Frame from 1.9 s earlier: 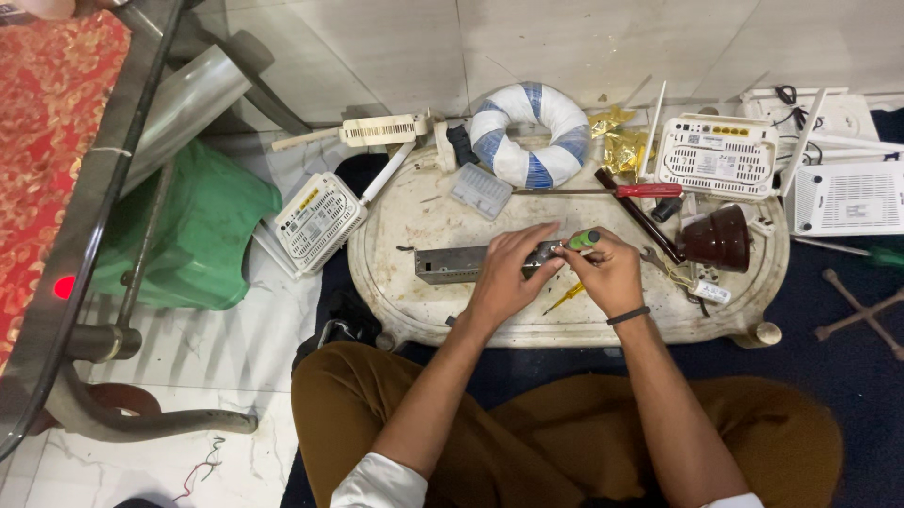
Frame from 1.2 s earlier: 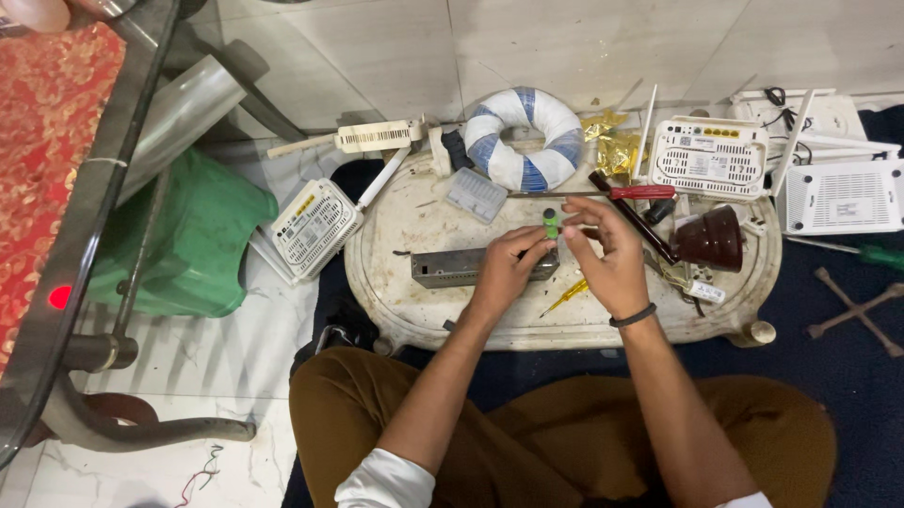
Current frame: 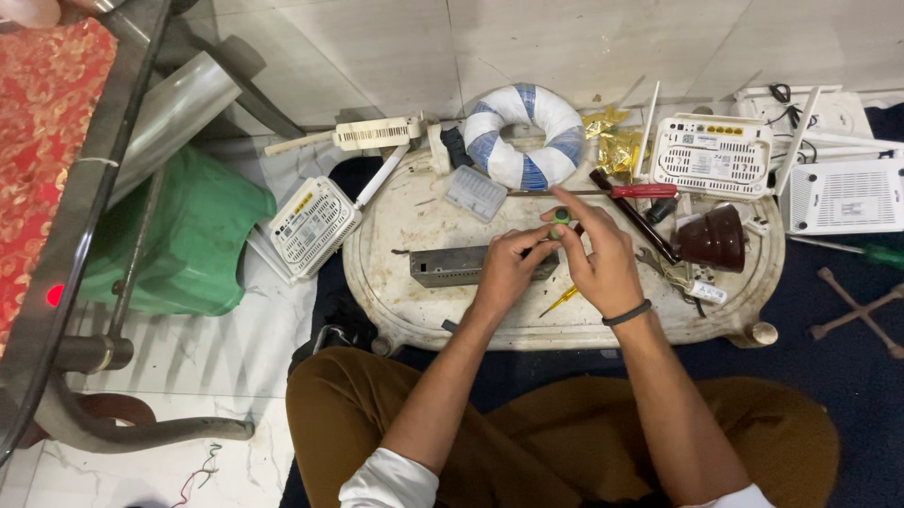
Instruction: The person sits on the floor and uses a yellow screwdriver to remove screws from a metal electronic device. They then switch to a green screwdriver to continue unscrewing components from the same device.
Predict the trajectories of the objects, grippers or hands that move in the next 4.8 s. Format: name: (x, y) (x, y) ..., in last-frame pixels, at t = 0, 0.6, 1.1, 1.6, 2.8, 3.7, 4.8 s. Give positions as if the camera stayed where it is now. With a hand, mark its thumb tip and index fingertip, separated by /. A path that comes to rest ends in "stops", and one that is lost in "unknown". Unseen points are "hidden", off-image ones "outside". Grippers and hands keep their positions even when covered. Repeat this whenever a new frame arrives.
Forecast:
left hand: (554, 246)/(553, 225) (554, 246)/(555, 235) (553, 247)/(554, 235) (556, 248)/(557, 234) (554, 249)/(555, 238) (550, 258)/(552, 243) (550, 258)/(553, 245)
right hand: (560, 227)/(558, 191) (563, 228)/(561, 210) (572, 229)/(570, 210) (578, 226)/(569, 212) (571, 235)/(571, 214) (572, 232)/(577, 206) (587, 231)/(582, 199)

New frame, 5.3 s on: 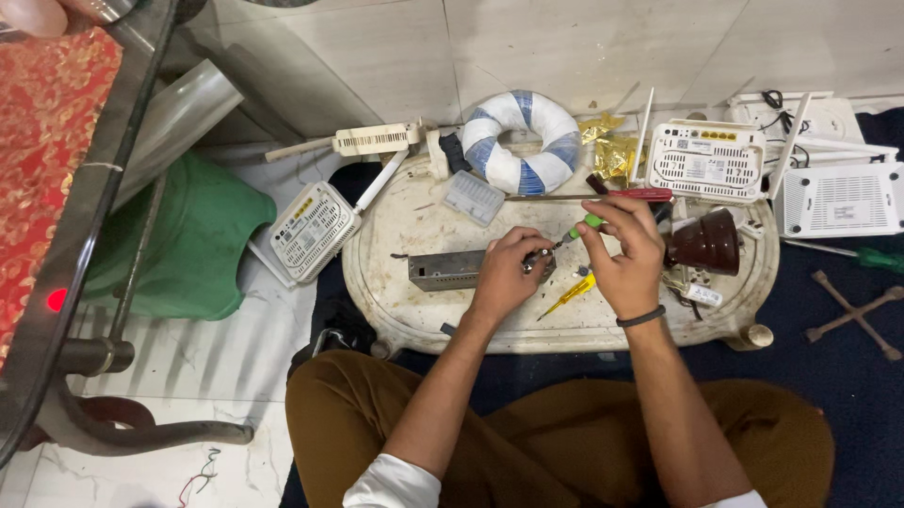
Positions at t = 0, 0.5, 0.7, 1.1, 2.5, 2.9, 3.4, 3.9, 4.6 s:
green-handled screwdriver: (575, 233) (593, 230) (605, 235) (584, 258) (589, 253) stops
left hand: (548, 262)/(550, 247) (549, 263)/(552, 242) (543, 263)/(550, 243) (540, 260)/(550, 245) (529, 261)/(549, 255) (528, 267)/(545, 266) (536, 267)/(548, 247) (540, 263)/(544, 232) (551, 310)/(542, 310)
right hand: (579, 227)/(586, 204) (603, 218)/(616, 188) (618, 216)/(632, 190) (595, 240)/(602, 226) (599, 241)/(608, 218) (602, 239)/(611, 217) (600, 239)/(609, 217) (600, 238)/(610, 216) (609, 236)/(611, 215)

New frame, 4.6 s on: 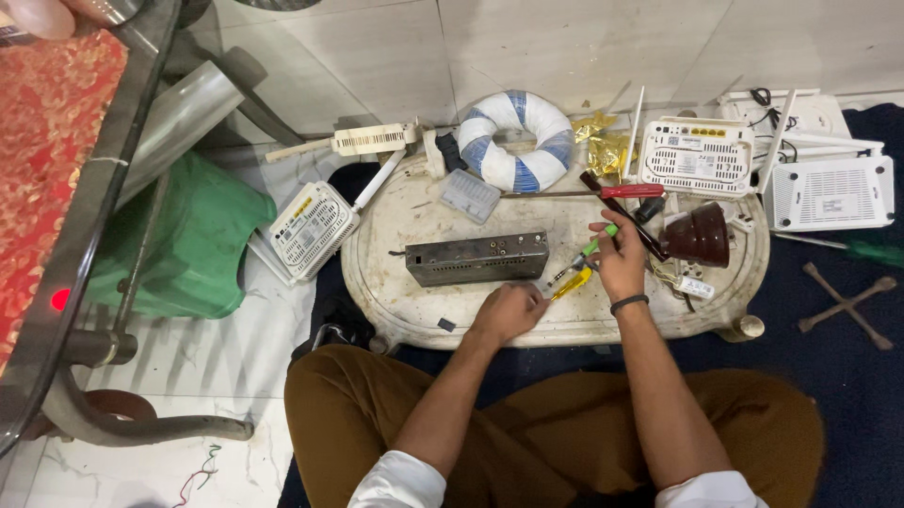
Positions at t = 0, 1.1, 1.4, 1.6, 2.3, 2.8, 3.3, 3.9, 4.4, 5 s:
gray metal electronic device: (477, 260) (477, 260) (477, 260) (477, 260) (487, 258) (493, 259) (504, 258) (507, 252) (509, 261) (510, 265)
green-handled screwdriver: (588, 250) (581, 247) (583, 244) (591, 243) (577, 249) (571, 253) (577, 249) (578, 245) (574, 245) (569, 244)
left hand: (546, 305)/(537, 306) (546, 296)/(543, 285) (544, 293)/(542, 287) (548, 292)/(547, 284) (491, 284)/(479, 235) (487, 278)/(485, 244) (493, 287)/(477, 249) (485, 292)/(474, 261) (481, 261)/(494, 258) (491, 269)/(501, 257)
right hand: (602, 233)/(603, 213) (592, 232)/(593, 214) (595, 228)/(598, 211) (603, 223)/(612, 207) (549, 254)/(559, 219) (543, 267)/(546, 231) (554, 261)/(556, 223) (557, 247)/(562, 219) (554, 242)/(559, 215) (553, 240)/(557, 213)

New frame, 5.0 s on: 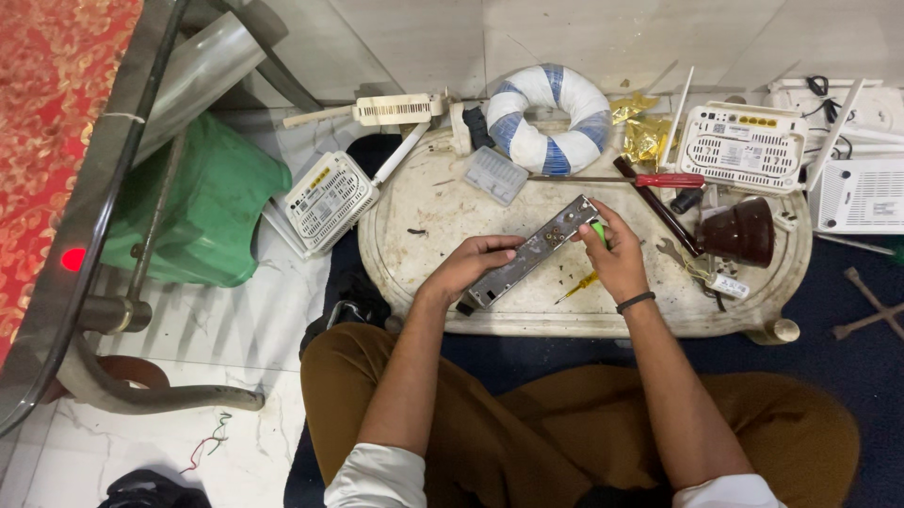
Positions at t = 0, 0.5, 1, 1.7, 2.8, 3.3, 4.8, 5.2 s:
green-handled screwdriver: (597, 234) (596, 233) (594, 235) (602, 233) (637, 231) (634, 230) (621, 220) (618, 221)
left hand: (513, 256)/(524, 244) (514, 254)/(525, 241) (512, 254)/(523, 240) (520, 271)/(530, 236) (513, 275)/(536, 241) (512, 276)/(533, 242) (525, 262)/(544, 235) (525, 260)/(544, 234)
right hand: (581, 229)/(587, 200) (581, 228)/(588, 199) (578, 230)/(586, 199) (586, 235)/(597, 199) (650, 214)/(633, 223) (639, 214)/(630, 224) (610, 215)/(634, 185) (607, 215)/(628, 197)

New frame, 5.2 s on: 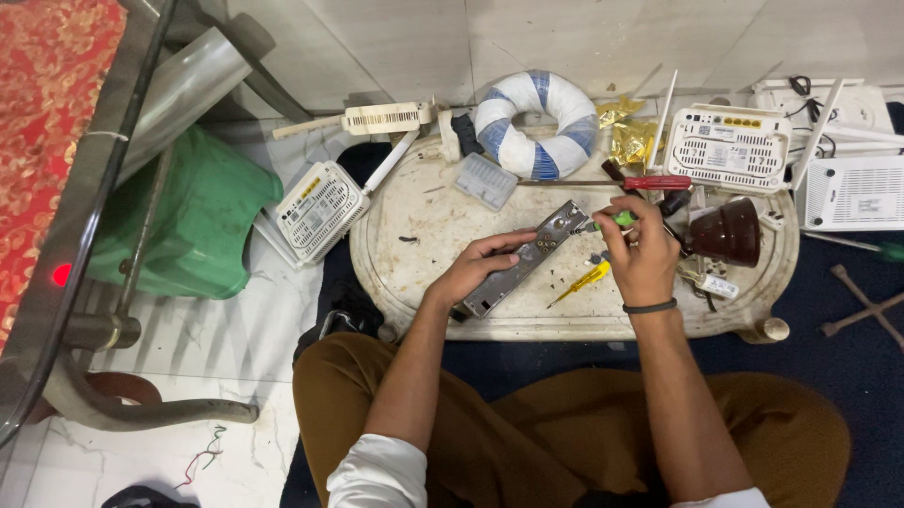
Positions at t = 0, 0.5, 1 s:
right hand: (598, 215)/(619, 198) (595, 215)/(612, 172) (588, 223)/(598, 172)

